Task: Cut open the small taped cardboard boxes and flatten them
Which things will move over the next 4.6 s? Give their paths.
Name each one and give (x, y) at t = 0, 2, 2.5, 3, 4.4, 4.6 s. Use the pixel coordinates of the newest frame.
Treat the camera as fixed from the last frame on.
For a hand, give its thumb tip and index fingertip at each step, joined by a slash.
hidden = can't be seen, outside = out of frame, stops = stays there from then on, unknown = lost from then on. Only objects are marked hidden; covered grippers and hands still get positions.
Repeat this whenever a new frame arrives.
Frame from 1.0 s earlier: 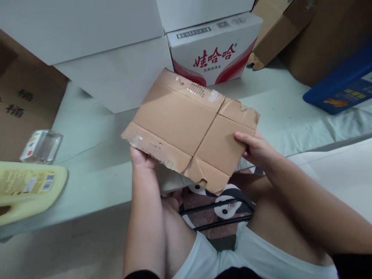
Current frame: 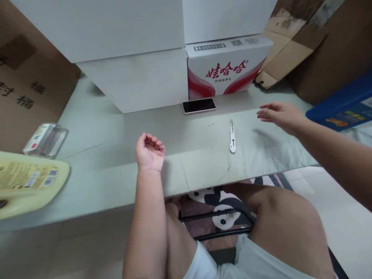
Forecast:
small taped cardboard box: hidden (30, 124) (77, 159) (178, 144) (209, 121) (210, 128)
right hand: (259, 111)/(259, 110) (57, 154)/(49, 155) (118, 157)/(113, 170) (206, 149)/(202, 145) (232, 145)/(231, 129) (230, 142)/(223, 135)

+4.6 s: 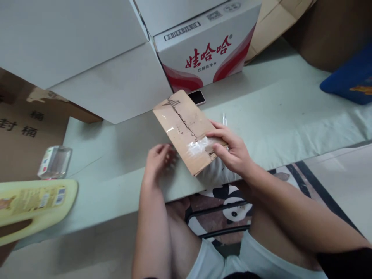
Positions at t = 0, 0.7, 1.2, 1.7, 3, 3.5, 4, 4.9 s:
small taped cardboard box: (187, 133) (180, 160) (183, 158) (183, 159) (183, 158) (184, 159) (176, 163) (176, 159)
white utility knife: (225, 120) (228, 134) (227, 138) (240, 171) (242, 177) (253, 180) (231, 137) hidden
left hand: (168, 144)/(167, 147) (136, 145)/(142, 141) (136, 145)/(144, 141) (136, 145)/(143, 141) (136, 144)/(144, 141) (140, 143)/(146, 141) (126, 150)/(140, 145) unknown
right hand: (211, 147)/(204, 139) (230, 142)/(226, 130) (235, 144)/(219, 137) (225, 177)/(226, 177) (233, 175)/(223, 178) (234, 174)/(227, 181) (221, 148)/(219, 136) (213, 178)/(205, 142)

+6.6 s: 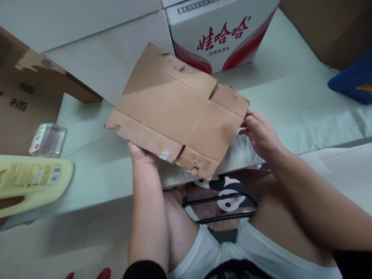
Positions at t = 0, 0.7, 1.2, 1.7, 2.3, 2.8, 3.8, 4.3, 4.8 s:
small taped cardboard box: (177, 112) outside outside outside hidden hidden hidden hidden hidden
small taped cardboard box: (70, 84) (70, 84) (70, 84) (70, 84) (58, 76) (65, 98) (188, 133) (200, 137) (180, 141)
left hand: (130, 123)/(142, 118) (135, 124)/(139, 126) (142, 119)/(146, 121) (114, 138)/(118, 138) (88, 155)/(90, 158) (83, 164)/(85, 164) (146, 135)/(149, 133) (168, 146)/(153, 138) (151, 160)/(144, 144)
right hand: (240, 120)/(237, 120) (359, 114)/(353, 132) (277, 74)/(281, 73) (213, 110)/(211, 107) (58, 109)/(50, 103) (69, 117)/(57, 114) (239, 124)/(252, 97) (261, 130)/(247, 125) (244, 130)/(227, 118)

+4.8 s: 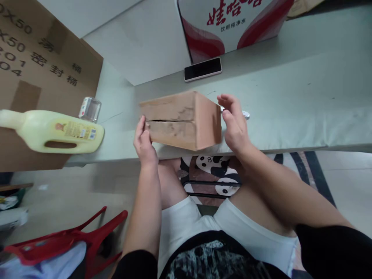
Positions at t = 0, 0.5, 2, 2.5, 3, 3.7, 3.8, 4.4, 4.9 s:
small taped cardboard box: (180, 121) (178, 106) (186, 115) (184, 116) (183, 116) stops
white utility knife: (244, 115) (244, 115) (246, 75) (249, 112) (239, 127) (236, 129) (235, 130) (233, 131) (232, 132)
right hand: (221, 111)/(214, 99) (209, 139)/(199, 115) (252, 90)/(240, 80) (219, 112)/(215, 120) (217, 128)/(214, 135) (216, 129)/(214, 135) (213, 130)/(212, 136) stops

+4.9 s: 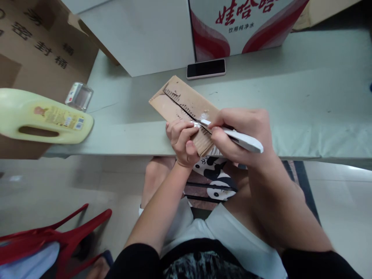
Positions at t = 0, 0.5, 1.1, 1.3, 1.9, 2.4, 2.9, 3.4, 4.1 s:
small taped cardboard box: (185, 110) (185, 110) (185, 110) (185, 110) (184, 110) (185, 112) (186, 112) (190, 116) hidden
white utility knife: (232, 136) (228, 133) (230, 136) (227, 134) (225, 135) (239, 139) (250, 133) (302, 103) (230, 108)
left hand: (190, 143)/(198, 133) (190, 142)/(198, 134) (190, 142)/(199, 134) (191, 142)/(198, 135) (190, 142)/(199, 135) (191, 142)/(199, 135) (189, 143)/(198, 135) (187, 141)/(192, 123) unknown
right hand: (216, 131)/(216, 138) (212, 129)/(212, 134) (213, 130)/(212, 137) (211, 130)/(211, 136) (210, 131)/(210, 137) (220, 132)/(219, 140) (225, 128)/(223, 137) (249, 108)/(241, 104) (226, 118)/(220, 105)

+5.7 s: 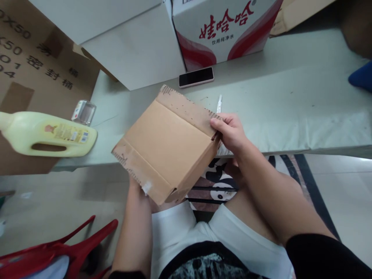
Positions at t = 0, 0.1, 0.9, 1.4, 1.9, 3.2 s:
small taped cardboard box: (169, 146) (167, 145) (191, 102) (365, 25) outside hidden
small open cardboard box: hidden hidden hidden hidden (67, 72) (70, 86)
right hand: (208, 119)/(217, 132) (208, 117)/(218, 129) (226, 96)/(228, 99) (335, 100)/(358, 107) (266, 38)/(266, 48) (91, 88)/(94, 92)

